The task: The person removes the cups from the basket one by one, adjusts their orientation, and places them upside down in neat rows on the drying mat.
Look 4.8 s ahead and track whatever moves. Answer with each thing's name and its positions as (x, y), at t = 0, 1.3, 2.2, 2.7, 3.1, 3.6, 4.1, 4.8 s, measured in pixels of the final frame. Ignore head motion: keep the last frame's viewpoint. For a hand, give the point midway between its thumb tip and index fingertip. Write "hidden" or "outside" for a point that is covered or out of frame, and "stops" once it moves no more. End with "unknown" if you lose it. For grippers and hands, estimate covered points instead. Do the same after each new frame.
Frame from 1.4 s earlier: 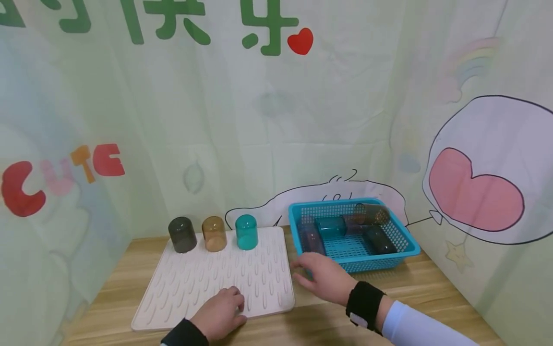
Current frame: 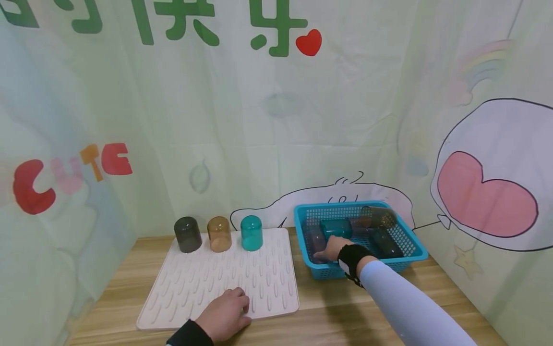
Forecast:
pink translucent cup: (320, 250) (323, 249) (322, 235) (317, 239) (298, 256) (290, 272) (283, 278) (282, 283)
left hand: (240, 315) (240, 315) (239, 315) (239, 316) (239, 316) (241, 302) (265, 274) (280, 283)
right hand: (312, 250) (317, 244) (317, 229) (306, 233) (295, 247) (286, 256) (280, 261) (272, 265)

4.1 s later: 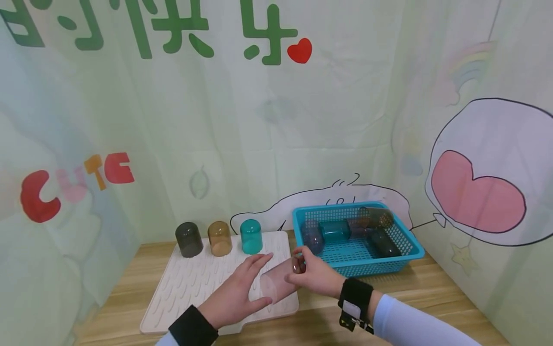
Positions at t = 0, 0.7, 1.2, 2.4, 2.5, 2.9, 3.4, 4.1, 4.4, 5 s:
pink translucent cup: (282, 279) (280, 284) (278, 285) (218, 260) (208, 259) (183, 259) stops
left hand: (263, 275) (278, 284) (271, 281) (206, 253) (196, 252) (171, 251) (169, 253) (170, 254) (170, 252) (197, 249)
right hand: (278, 262) (271, 266) (266, 271) (277, 309) stops

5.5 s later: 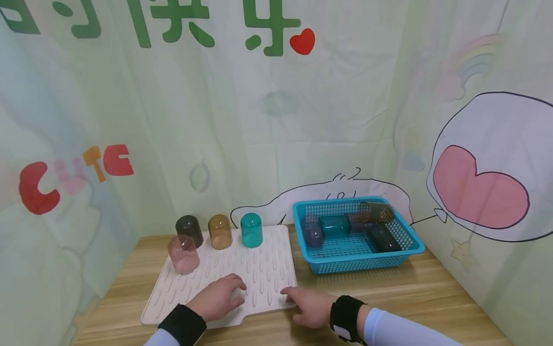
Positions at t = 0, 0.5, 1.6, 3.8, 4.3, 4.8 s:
left hand: (235, 293) (240, 309) stops
right hand: (277, 303) (278, 303) (300, 246) unknown

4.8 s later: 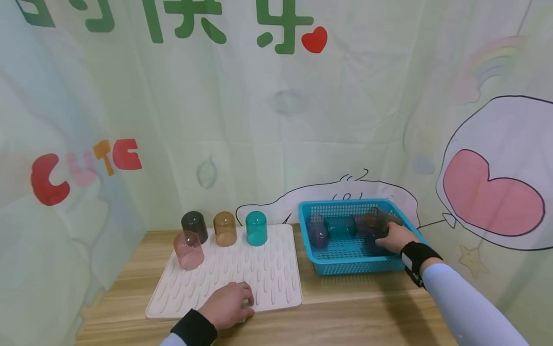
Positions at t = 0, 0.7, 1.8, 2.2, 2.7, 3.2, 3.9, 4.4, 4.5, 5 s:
dark gray translucent cup: (385, 234) (366, 234) (324, 256) (311, 265) (296, 276) (293, 281) (269, 276) (233, 249) (226, 246) (219, 247)
left hand: (244, 307) (244, 307) (260, 268) (275, 266) (290, 272) (288, 275) (261, 269) (223, 245) (216, 241) (207, 241)
right hand: (370, 233) (356, 225) (315, 236) (301, 243) (288, 251) (280, 258) (278, 274) (280, 304) (281, 306) (282, 309)

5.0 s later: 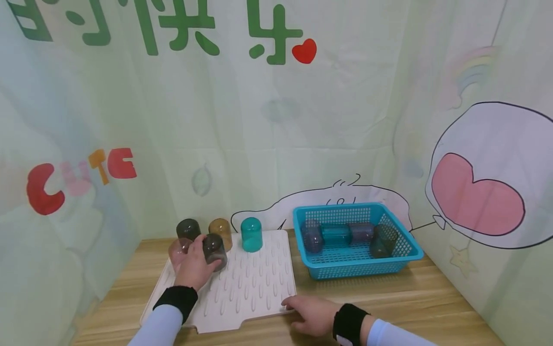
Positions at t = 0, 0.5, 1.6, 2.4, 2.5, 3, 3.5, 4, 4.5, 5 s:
left hand: (202, 247) (205, 249) (205, 245) (235, 311) (236, 314) stops
right hand: (277, 314) (277, 314) (277, 314) (277, 314) (277, 314) (277, 310) (303, 264) (341, 236) (363, 239) (367, 240)

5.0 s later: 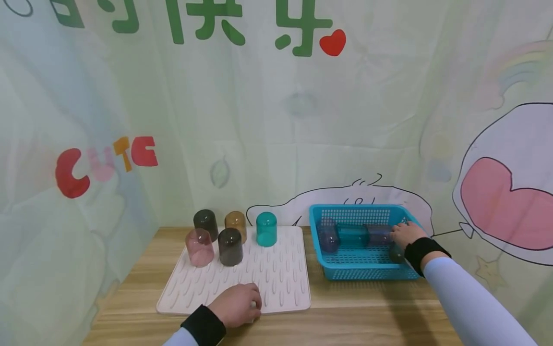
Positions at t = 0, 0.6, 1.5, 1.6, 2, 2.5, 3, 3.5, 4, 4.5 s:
amber translucent cup: (398, 245) (387, 244) (357, 238) (351, 240) (327, 247) (303, 266) (293, 272) (289, 275) (267, 252) (267, 249)
left hand: (250, 310) (250, 309) (251, 303) (251, 301) (270, 278) (271, 255) (270, 252) (272, 255) (256, 238) (256, 235)
right hand: (386, 243) (381, 237) (347, 239) (342, 241) (321, 247) (299, 263) (286, 275) (285, 282) (289, 302) (288, 314)

